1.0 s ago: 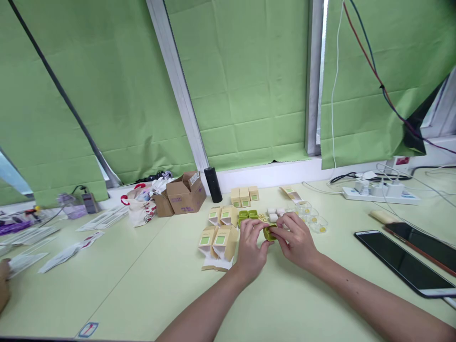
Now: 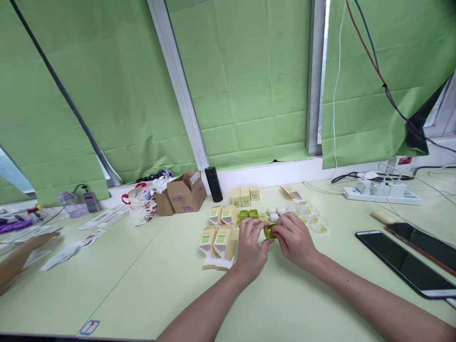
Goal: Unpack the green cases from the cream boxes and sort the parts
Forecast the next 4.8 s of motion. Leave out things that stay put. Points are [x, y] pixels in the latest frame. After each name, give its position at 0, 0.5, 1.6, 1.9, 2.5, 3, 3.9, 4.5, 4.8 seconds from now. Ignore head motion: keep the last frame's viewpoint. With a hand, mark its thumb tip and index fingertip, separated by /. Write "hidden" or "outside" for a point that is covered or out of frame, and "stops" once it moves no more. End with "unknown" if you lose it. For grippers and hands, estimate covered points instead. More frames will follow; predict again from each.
green plastic case: [269, 233] [269, 231] [261, 225] [252, 218] [250, 217] [252, 218] [251, 217] [257, 224] [257, 230]
left hand: [268, 238]/[270, 225] [266, 237]/[268, 224] [260, 232]/[259, 219] [253, 224]/[248, 213] [252, 222]/[246, 214] [251, 222]/[249, 217] [246, 216]/[252, 222] [255, 229]/[259, 229] [257, 233]/[258, 240]
right hand: [277, 229]/[273, 234] [276, 230]/[272, 234] [276, 230]/[272, 233] [277, 226]/[273, 230] [270, 223]/[269, 227] [271, 223]/[269, 226] [268, 255]/[266, 260] stops

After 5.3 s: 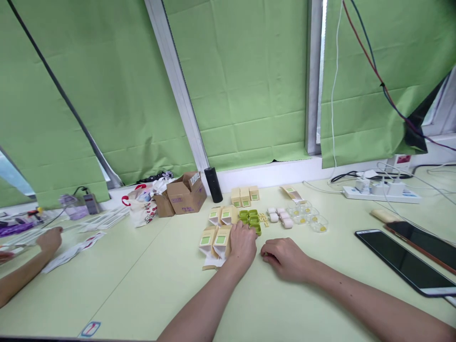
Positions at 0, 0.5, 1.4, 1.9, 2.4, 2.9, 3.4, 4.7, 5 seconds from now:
cream box with green label: [254, 194] [254, 194] [254, 194] [254, 194] [260, 194] [263, 187] [270, 239] stops
left hand: [254, 234]/[257, 240] [254, 233]/[256, 230] [247, 199]/[247, 192] [251, 199]/[251, 187] [256, 197]/[258, 190] [258, 191]/[258, 180] [265, 245]/[269, 232] [261, 249]/[258, 226] [266, 249]/[260, 227]
right hand: [270, 257]/[268, 263] [269, 257]/[268, 263] [270, 258]/[268, 262] [269, 257]/[268, 261] [270, 257]/[268, 260] [274, 249]/[271, 253] [282, 235]/[279, 233] [283, 232]/[275, 225] [283, 229]/[276, 222]

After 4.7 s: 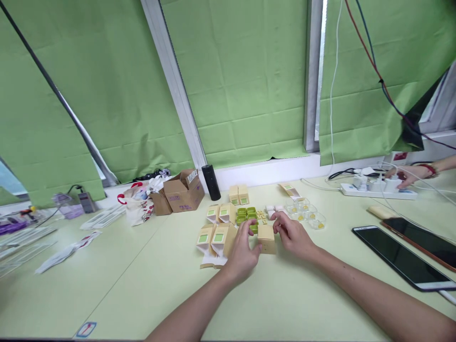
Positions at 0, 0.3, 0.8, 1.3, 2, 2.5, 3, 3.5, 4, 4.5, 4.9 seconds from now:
cream box with green label: [266, 238] [266, 238] [264, 232] [260, 228] stops
left hand: [259, 247]/[256, 223] [263, 247]/[258, 225] [265, 244]/[257, 226] [255, 237]/[259, 230] stops
right hand: [280, 230]/[273, 222] [281, 226]/[273, 220] [276, 226]/[275, 221] [269, 240]/[269, 226] stops

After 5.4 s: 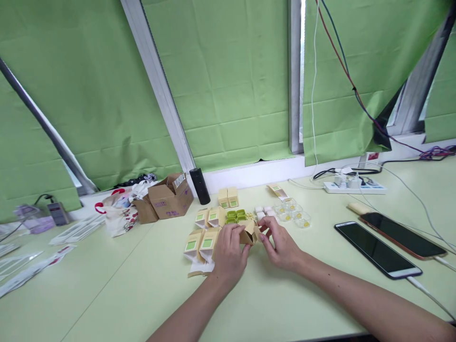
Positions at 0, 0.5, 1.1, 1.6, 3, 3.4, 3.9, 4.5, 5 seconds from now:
green plastic case: hidden hidden hidden hidden [246, 231] [247, 232] [251, 231] [253, 231] [262, 231]
left hand: [245, 242]/[245, 229] [244, 241]/[243, 225] [245, 240]/[241, 223] [244, 240]/[243, 227] [243, 241]/[241, 220] [242, 244]/[242, 222] [246, 243]/[249, 224] [243, 241]/[247, 223] [241, 239]/[245, 222]
right hand: [261, 235]/[259, 228] [268, 224]/[264, 220] [272, 227]/[259, 224] [276, 224]/[261, 217] [262, 240]/[260, 240] [260, 241]/[254, 237] [255, 233]/[253, 233] [257, 227]/[261, 234] [262, 222]/[266, 228]

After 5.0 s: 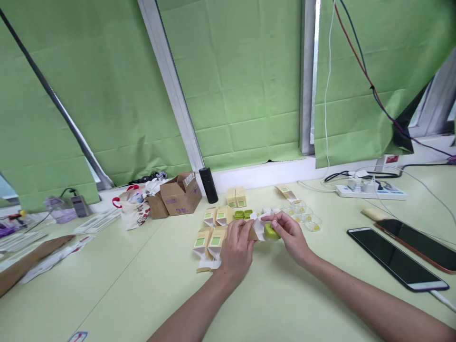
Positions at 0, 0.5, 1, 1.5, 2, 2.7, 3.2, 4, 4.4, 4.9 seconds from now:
cream box with green label: [254, 231] [255, 229] [242, 221] [238, 221] [238, 217] [242, 221] [247, 223] [260, 217] [258, 220] [257, 222]
green plastic case: [271, 231] [265, 252] [275, 244] [279, 254] [267, 232] [267, 240] stops
left hand: [249, 238]/[253, 220] [250, 237]/[258, 222] [239, 230]/[239, 212] [241, 227]/[234, 211] [239, 222]/[229, 209] [239, 223]/[234, 214] [239, 222]/[237, 214] [248, 230]/[245, 215] [256, 235]/[250, 219] [254, 234]/[249, 220]
right hand: [271, 221]/[275, 228] [260, 239]/[267, 242] [273, 238]/[272, 244] [276, 245]/[276, 250] [266, 227]/[265, 231] [267, 233]/[265, 237] [266, 230]/[261, 225] [266, 223]/[263, 218] [262, 226]/[261, 218] [262, 229]/[262, 220]

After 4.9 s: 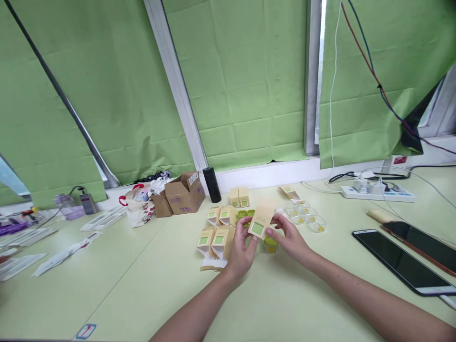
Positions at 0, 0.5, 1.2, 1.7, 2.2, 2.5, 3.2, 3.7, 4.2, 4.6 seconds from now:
left hand: [258, 234]/[253, 220] [258, 233]/[253, 221] [260, 236]/[253, 223] [257, 238]/[254, 219] [260, 237]/[254, 221] [255, 232]/[255, 220] [263, 238]/[254, 220] [254, 229]/[251, 223] [258, 232]/[254, 226] [255, 233]/[251, 229]

